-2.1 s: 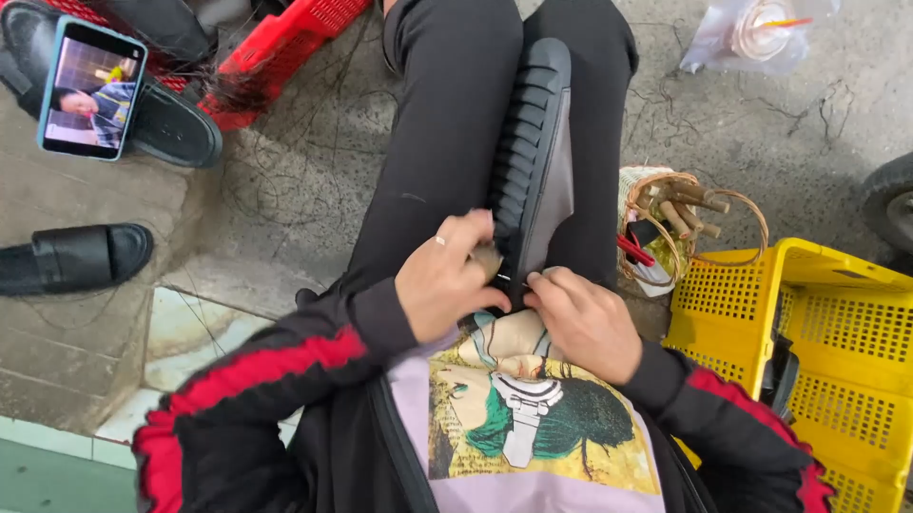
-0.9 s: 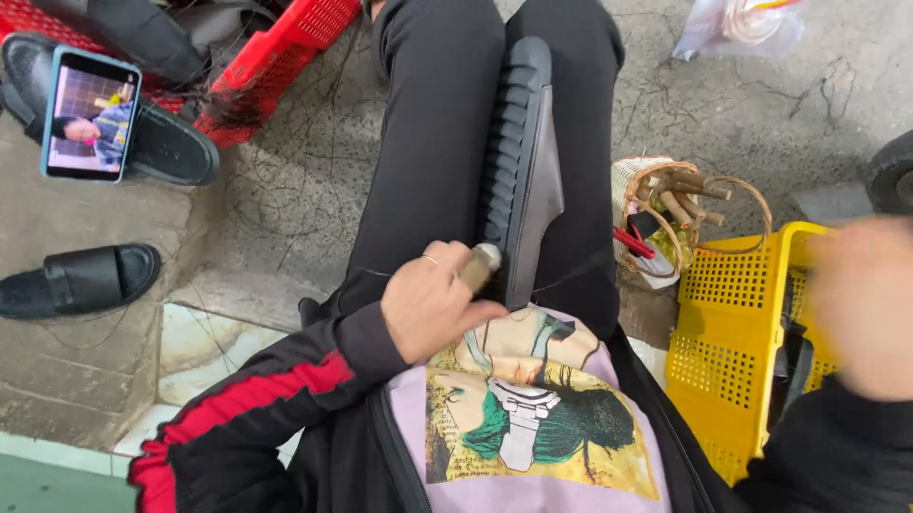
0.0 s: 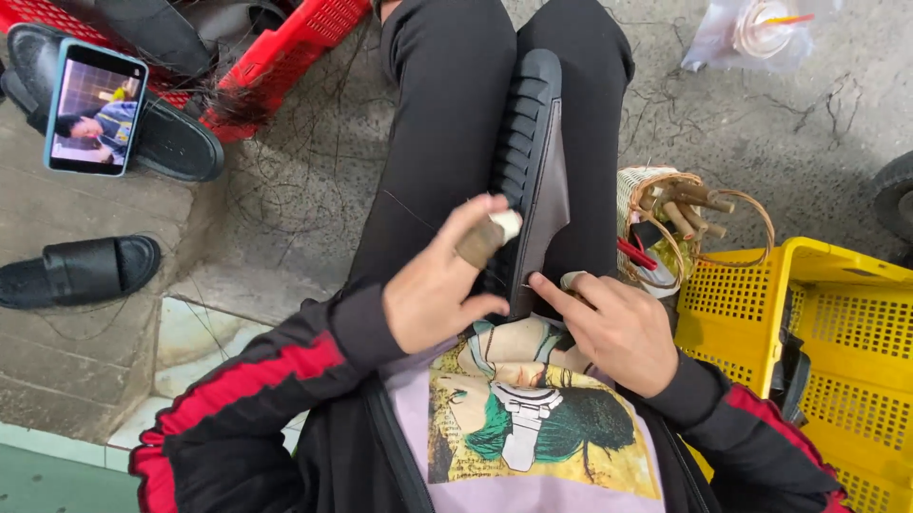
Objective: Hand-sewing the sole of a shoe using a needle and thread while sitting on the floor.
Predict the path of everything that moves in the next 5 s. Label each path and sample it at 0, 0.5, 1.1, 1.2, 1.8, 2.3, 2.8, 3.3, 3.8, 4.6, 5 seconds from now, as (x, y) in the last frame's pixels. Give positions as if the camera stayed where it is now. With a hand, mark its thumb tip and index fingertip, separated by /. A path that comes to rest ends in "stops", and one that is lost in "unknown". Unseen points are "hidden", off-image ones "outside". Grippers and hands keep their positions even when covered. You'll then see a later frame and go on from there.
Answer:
wooden-handled sewing awl: (573, 292) (540, 289) (615, 298) (588, 304) (566, 298) (679, 288) (612, 301) (556, 312) (560, 302) (568, 282) (558, 274)
black sewing thread: (414, 214) (479, 275) (396, 267) (396, 271) (396, 269) (557, 307) (561, 311) (399, 280) (566, 273) (470, 255) (405, 207)
left hand: (510, 302)/(511, 216) (509, 304)/(478, 282) (531, 306)/(530, 283) (517, 295)/(522, 309) (525, 323)/(504, 323) (523, 323)/(501, 327) (526, 328)/(498, 326) (520, 320)/(493, 334) (516, 333)/(470, 271) (449, 196)/(448, 133) (515, 303)/(513, 192)
right hand: (578, 296)/(535, 279) (531, 296)/(531, 275) (616, 325)/(573, 301) (580, 327)/(566, 315) (576, 307)/(560, 291) (666, 304)/(659, 283) (870, 264)/(862, 259) (562, 320)/(554, 312) (651, 278)/(627, 247) (573, 291)/(537, 270) (555, 295)/(527, 268)

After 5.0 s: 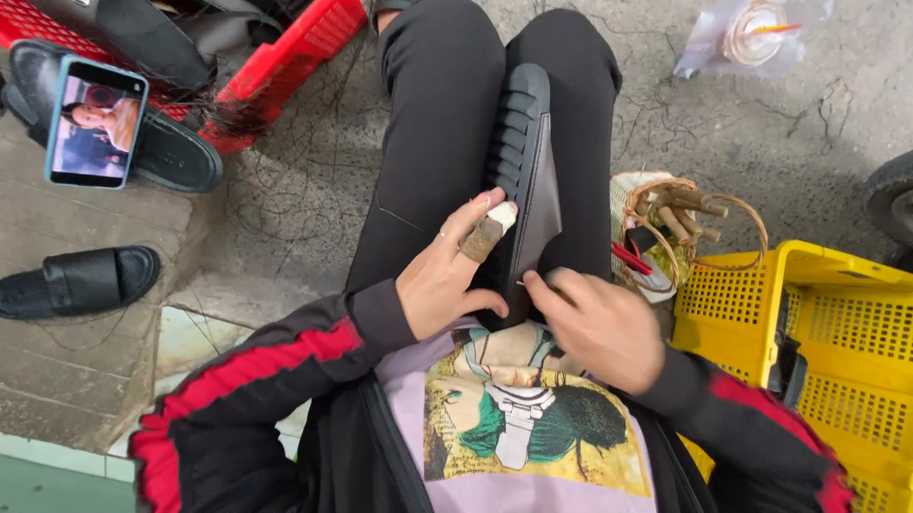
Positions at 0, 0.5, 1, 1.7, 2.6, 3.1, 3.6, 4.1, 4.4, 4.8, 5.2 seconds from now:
wooden-handled sewing awl: (553, 285) (540, 288) (602, 308) (559, 299) (574, 301) (578, 282) (540, 281) (630, 290) (568, 290) (573, 289) (636, 272)
black sewing thread: (405, 221) (367, 293) (405, 273) (400, 279) (496, 219) (414, 197) (405, 227) (397, 255) (406, 259) (397, 256) (565, 279)
left hand: (512, 313)/(508, 206) (494, 296)/(499, 274) (514, 288)/(517, 309) (525, 327)/(503, 325) (490, 114)/(529, 145) (516, 294)/(509, 210) (505, 325)/(486, 303) (528, 296)/(509, 277) (516, 302)/(504, 309) (519, 301)/(507, 302) (519, 305)/(504, 312)
right hand: (551, 305)/(523, 279) (531, 300)/(526, 277) (599, 339)/(562, 313) (571, 304)/(551, 291) (548, 291)/(533, 282) (574, 295)/(533, 268) (527, 291)/(531, 266) (623, 303)/(580, 280) (569, 308)/(554, 298) (580, 299)/(569, 285) (658, 244)/(645, 243)

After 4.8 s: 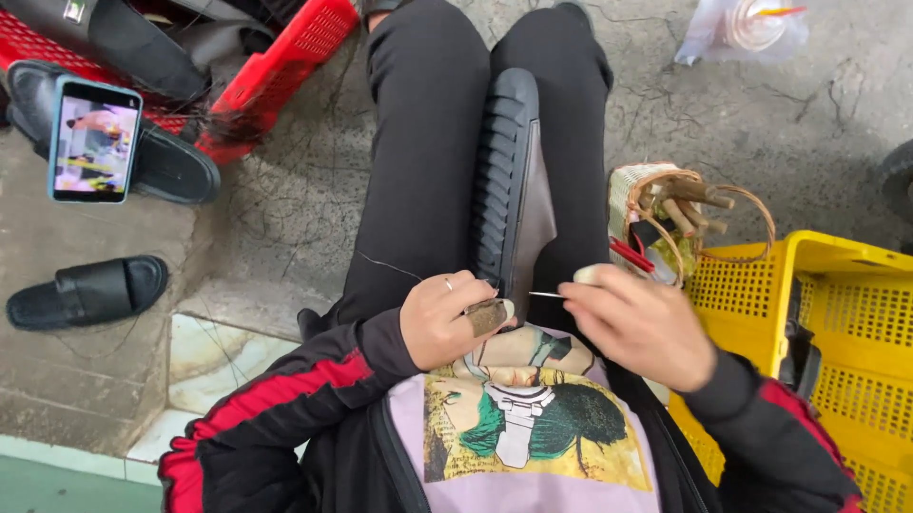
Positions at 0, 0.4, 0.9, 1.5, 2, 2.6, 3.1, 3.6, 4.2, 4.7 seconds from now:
wooden-handled sewing awl: (568, 295) (631, 277) (582, 327) (573, 279) (537, 277) (559, 277) (537, 278) (600, 299) (562, 305) (594, 323)
black sewing thread: (391, 265) (559, 286) (381, 265) (396, 187) (400, 187) (391, 255) (389, 256) (405, 251) (405, 256) (483, 305)
left hand: (512, 309)/(501, 310) (512, 314)/(498, 321) (507, 274)/(512, 245) (505, 257)/(485, 205) (510, 300)/(488, 242) (507, 310)/(479, 258) (489, 282)/(481, 253) (519, 288)/(510, 292) (517, 317)/(503, 321) (496, 254)/(510, 266)
right hand: (576, 305)/(564, 291) (653, 249)/(640, 248) (563, 323)/(548, 306) (570, 292)/(532, 266) (534, 282)/(531, 269) (555, 287)/(518, 267) (524, 289)/(524, 263) (584, 321)/(559, 304) (568, 308)/(550, 312) (572, 313)/(556, 304)

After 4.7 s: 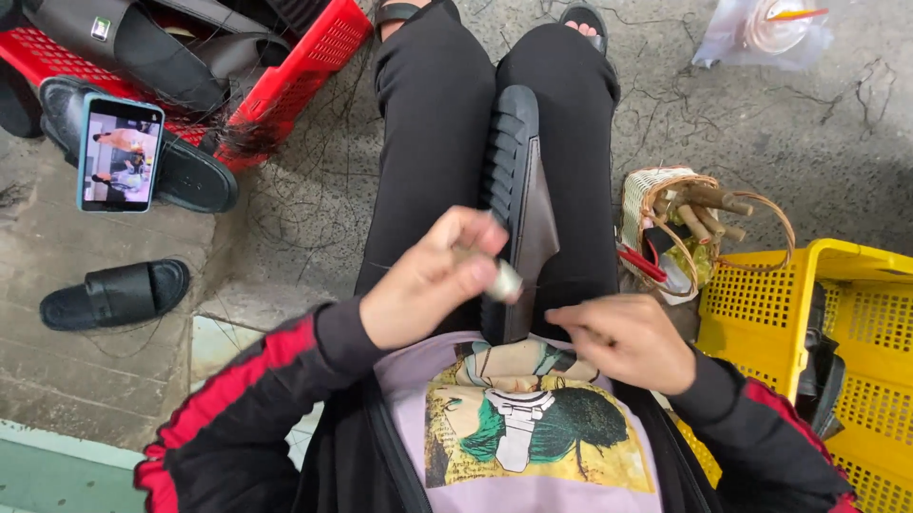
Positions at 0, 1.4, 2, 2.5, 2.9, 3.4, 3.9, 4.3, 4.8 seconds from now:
wooden-handled sewing awl: (593, 335) (577, 290) (539, 282) (608, 302) (554, 301) (607, 290) (597, 313) (589, 331) (598, 303)
black sewing thread: (478, 321) (410, 208) (376, 270) (401, 271) (398, 273) (404, 271) (571, 285) (393, 273) (383, 233)
left hand: (490, 270)/(505, 281) (516, 305)/(499, 212) (482, 309)/(496, 296) (522, 281)/(541, 280) (523, 310)/(511, 315) (545, 300)/(527, 305) (532, 316)/(493, 320) (500, 286)/(485, 297) (506, 231)/(524, 267)
right hand: (572, 324)/(555, 315) (575, 298)/(530, 275) (531, 294)/(533, 267) (598, 332)/(564, 301) (567, 305)/(549, 297) (613, 304)/(604, 289) (761, 306)/(768, 324) (571, 313)/(558, 291) (576, 296)/(562, 283)

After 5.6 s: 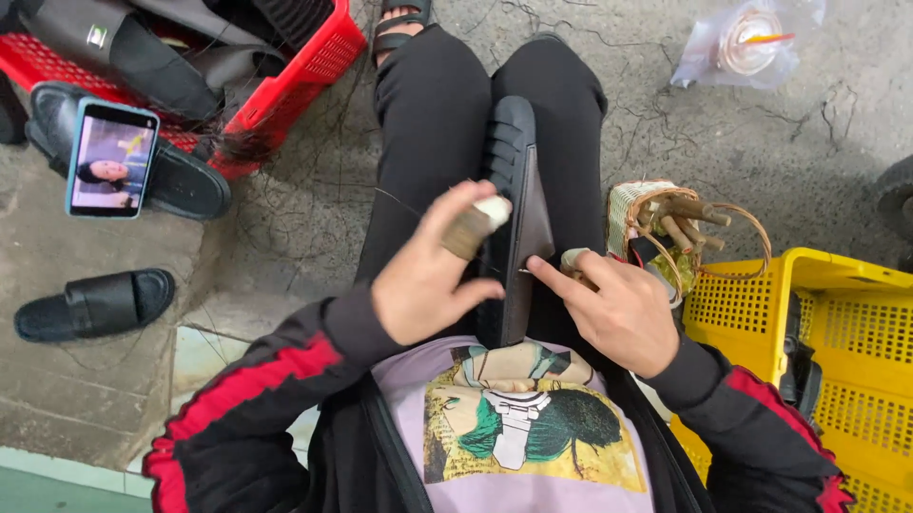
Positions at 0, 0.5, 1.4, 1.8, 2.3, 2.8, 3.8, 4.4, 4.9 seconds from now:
brown slide sandal with black ridged sole: (515, 219) (512, 216) (495, 221) (506, 225) stops
wooden-handled sewing awl: (573, 272) (531, 269) (511, 271) (559, 284) (551, 305) (567, 298) (527, 263) (583, 278) (573, 285)
black sewing thread: (399, 202) (391, 235) (379, 279) (377, 277) (398, 272) (382, 267) (398, 207) (384, 273) (465, 254)
left hand: (498, 275)/(493, 200) (511, 296)/(494, 221) (475, 281)/(464, 256) (487, 287)/(479, 254) (507, 305)/(497, 314) (493, 281)/(477, 288) (509, 280)/(495, 205) (505, 273)/(486, 249) (432, 242)/(406, 240)
right hand: (571, 279)/(530, 259) (534, 278)/(523, 258) (507, 279)/(485, 262) (547, 294)/(517, 271) (582, 293)/(562, 280) (552, 310)/(543, 260) (534, 269)/(520, 252) (574, 289)/(536, 259) (579, 293)/(568, 278)

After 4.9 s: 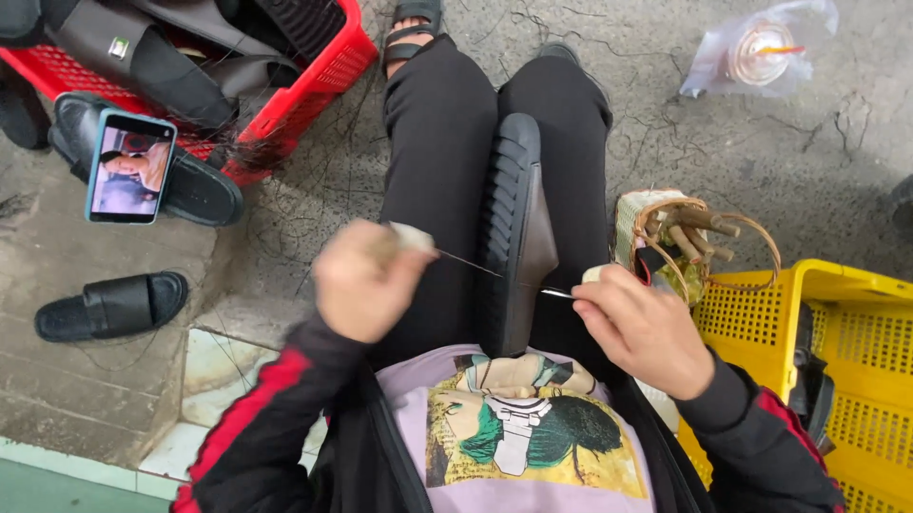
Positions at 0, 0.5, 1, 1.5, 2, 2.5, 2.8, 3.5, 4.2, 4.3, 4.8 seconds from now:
wooden-handled sewing awl: (576, 295) (569, 280) (536, 277) (602, 305) (803, 292) (584, 289) (581, 267) (535, 266) (628, 287) (596, 288) (649, 261)
black sewing thread: (468, 264) (403, 233) (370, 288) (406, 258) (577, 272) (492, 209) (469, 223) (405, 197) (405, 248) (411, 253) (575, 296)
left hand: (435, 252)/(410, 249) (511, 291)/(496, 239) (484, 295)/(487, 282) (511, 282)/(536, 279) (514, 303)/(477, 288) (481, 114)/(493, 175) (377, 118)/(380, 49) (515, 293)/(494, 212) (520, 274)/(517, 269) (515, 269)/(513, 285) (509, 297)/(492, 290)
right hand: (582, 303)/(570, 288) (562, 285)/(535, 268) (526, 283)/(527, 264) (599, 321)/(564, 295) (830, 281)/(821, 218) (558, 285)/(540, 279) (582, 269)/(543, 252) (536, 268)/(532, 252) (620, 303)/(580, 273) (595, 307)/(565, 284) (587, 304)/(574, 285)

